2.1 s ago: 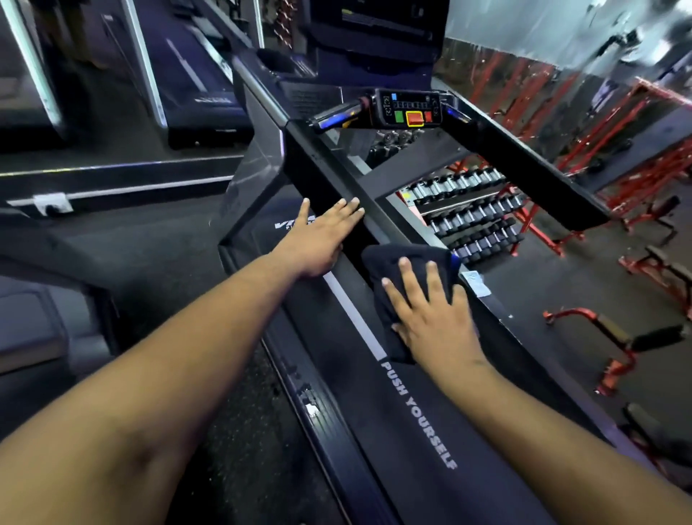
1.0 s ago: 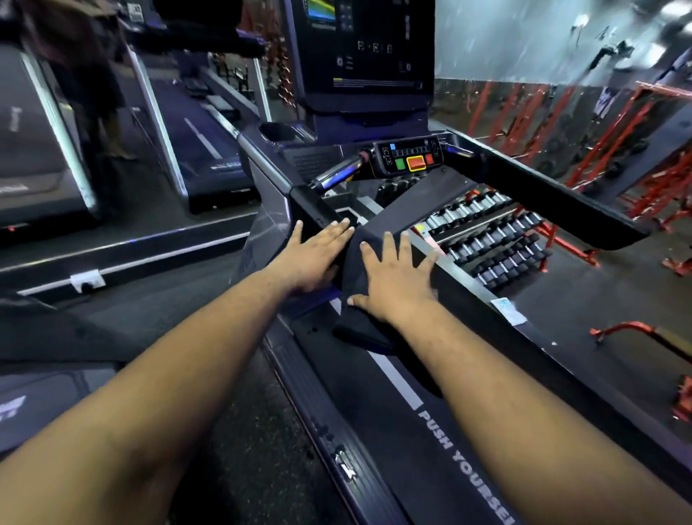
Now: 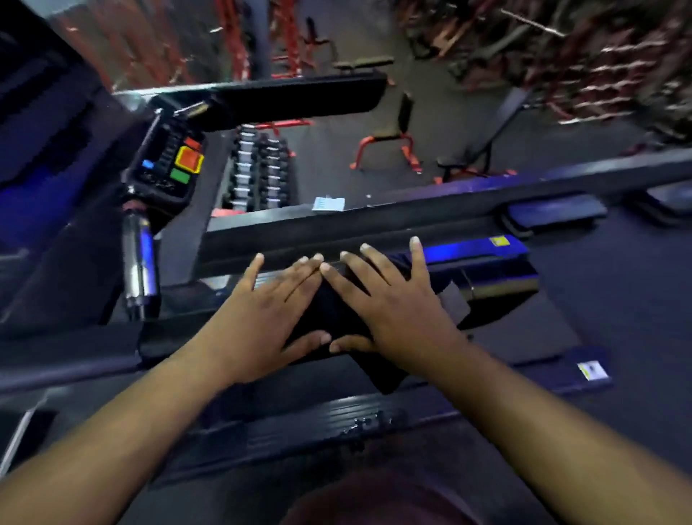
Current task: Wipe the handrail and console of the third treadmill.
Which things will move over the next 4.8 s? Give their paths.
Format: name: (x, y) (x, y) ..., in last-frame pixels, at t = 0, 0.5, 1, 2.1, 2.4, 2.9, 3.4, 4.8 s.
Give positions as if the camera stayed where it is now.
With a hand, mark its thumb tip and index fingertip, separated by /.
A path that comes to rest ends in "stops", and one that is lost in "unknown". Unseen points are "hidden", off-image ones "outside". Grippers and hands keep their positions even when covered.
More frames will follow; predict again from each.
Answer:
dark cleaning cloth: (368, 314) (364, 320) (380, 319) (399, 309) (358, 328) (429, 299) (449, 298) (348, 313)
left hand: (325, 330)/(314, 270) (296, 358)/(316, 277) (290, 355)/(322, 279) (284, 367)/(330, 291) (277, 367)/(327, 284) (284, 368)/(330, 287) (283, 373)/(328, 287) (233, 370)/(287, 269)
right hand: (333, 342)/(334, 264) (325, 323)/(353, 278) (398, 283)/(425, 261) (428, 276)/(454, 258) (339, 299)/(390, 273) (417, 261)/(455, 254) (446, 260)/(457, 244) (331, 294)/(366, 266)

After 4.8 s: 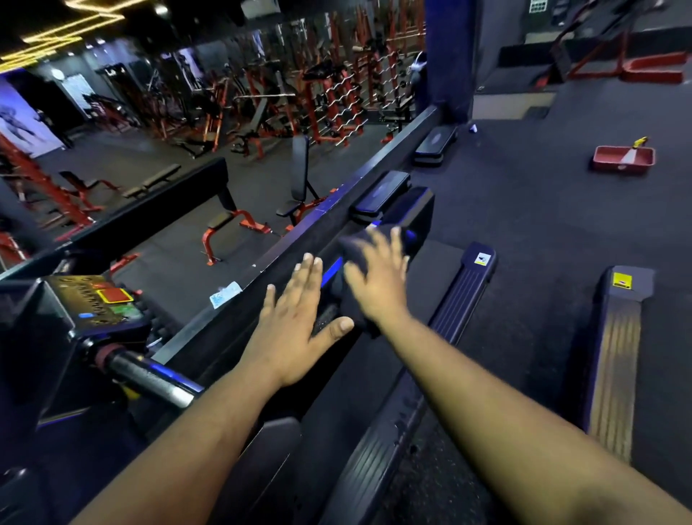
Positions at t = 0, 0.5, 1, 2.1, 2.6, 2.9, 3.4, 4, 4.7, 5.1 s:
dark cleaning cloth: (362, 271) (299, 345) (306, 371) (300, 359) (233, 453) outside outside outside outside outside
left hand: (349, 320)/(315, 259) (263, 424)/(236, 327) (267, 421)/(256, 332) (275, 415)/(245, 328) outside/(89, 469) outside outside outside outside outside
right hand: (346, 264)/(347, 238) (273, 347)/(275, 316) (278, 371)/(338, 341) (278, 345)/(288, 310) (190, 462)/(205, 397) outside/(48, 522) outside outside outside outside

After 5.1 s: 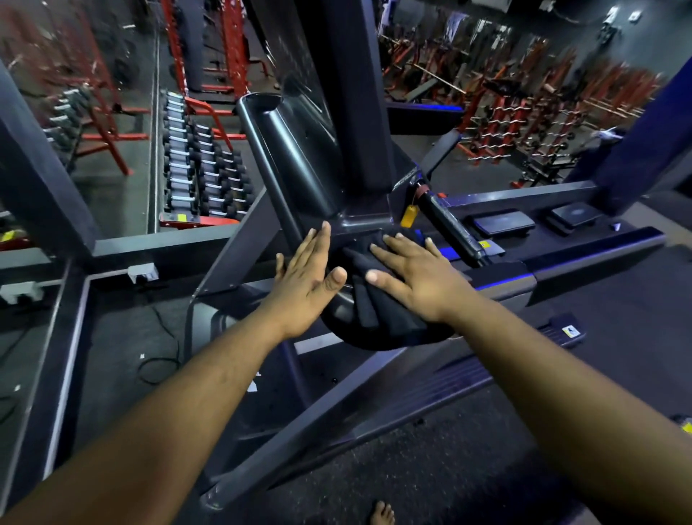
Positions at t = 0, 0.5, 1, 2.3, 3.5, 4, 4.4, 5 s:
dark cleaning cloth: (387, 292) (358, 303) (381, 284) (438, 216) (483, 285) (442, 312) (378, 303) (484, 303)
left hand: (343, 270)/(326, 222) (312, 243)/(328, 222) (343, 260)/(329, 222) (498, 290)/(449, 227) (470, 302)/(428, 227) (376, 336)/(355, 253) (366, 325)/(346, 248) (503, 341)/(478, 258)
right hand: (366, 270)/(367, 245) (314, 264)/(350, 283) (356, 268)/(362, 237) (434, 233)/(433, 188) (479, 277)/(467, 260) (430, 311)/(437, 275) (350, 325)/(353, 280) (483, 299)/(489, 270)

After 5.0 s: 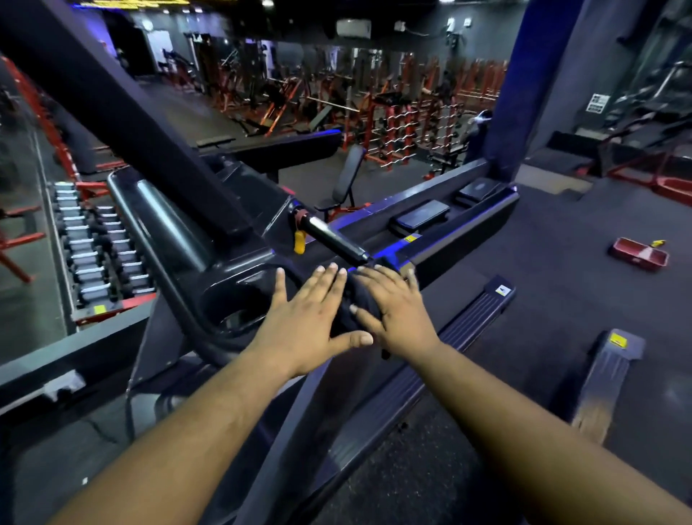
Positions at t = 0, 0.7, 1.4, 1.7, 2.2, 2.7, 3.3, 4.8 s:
dark cleaning cloth: (365, 301) (442, 234) (451, 242) (458, 232) (489, 204) (497, 205) (568, 194) (582, 175)
left hand: (372, 332)/(342, 265) (452, 261)/(416, 216) (456, 265)/(429, 220) (468, 249)/(439, 211) (496, 231)/(468, 200) (506, 211)/(478, 189) (572, 187)/(559, 179) (579, 159)/(568, 166)
right hand: (360, 299)/(363, 270) (443, 225)/(439, 219) (467, 232)/(477, 228) (448, 226)/(468, 231) (483, 193)/(490, 190) (501, 186)/(509, 188) (587, 166)/(590, 173) (593, 169)/(593, 167)

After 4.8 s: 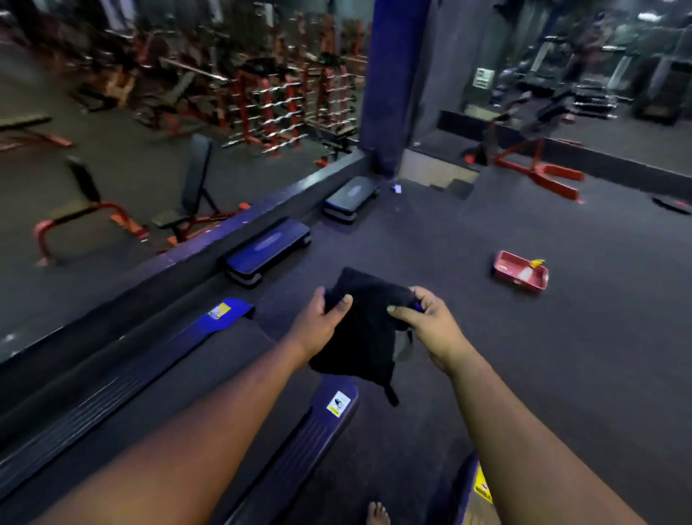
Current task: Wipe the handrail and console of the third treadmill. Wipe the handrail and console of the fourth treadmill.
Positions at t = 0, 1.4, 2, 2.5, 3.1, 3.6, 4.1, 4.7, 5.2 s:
dark cleaning cloth: (362, 328) outside hidden hidden hidden hidden hidden hidden hidden
left hand: (349, 294)/(339, 298) outside unknown
right hand: (384, 311)/(388, 303) outside unknown

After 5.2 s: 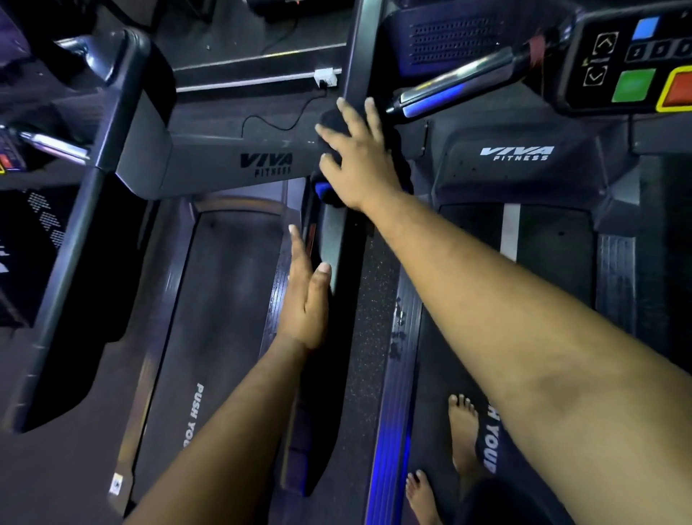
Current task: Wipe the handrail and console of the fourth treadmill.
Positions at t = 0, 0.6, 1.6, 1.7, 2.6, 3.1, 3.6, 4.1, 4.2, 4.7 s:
dark cleaning cloth: (351, 157) (339, 257) (326, 369) (325, 405) (447, 252) (462, 58) (438, 104) (420, 97) (415, 91) (422, 111)
left hand: (323, 262)/(294, 230) (299, 394)/(282, 346) (290, 391)/(280, 340) (287, 395)/(276, 343) (407, 244)/(401, 240) (431, 51)/(411, 75) (383, 76)/(374, 51) (382, 67)/(368, 30) stops
right hand: (324, 164)/(318, 137) (311, 272)/(316, 227) (324, 382)/(347, 332) (322, 412)/(345, 365) (463, 209)/(477, 202) (481, 40)/outside (409, 98)/(446, 74) (411, 133)/(425, 83) (394, 115)/(418, 84) (384, 101)/(421, 89)

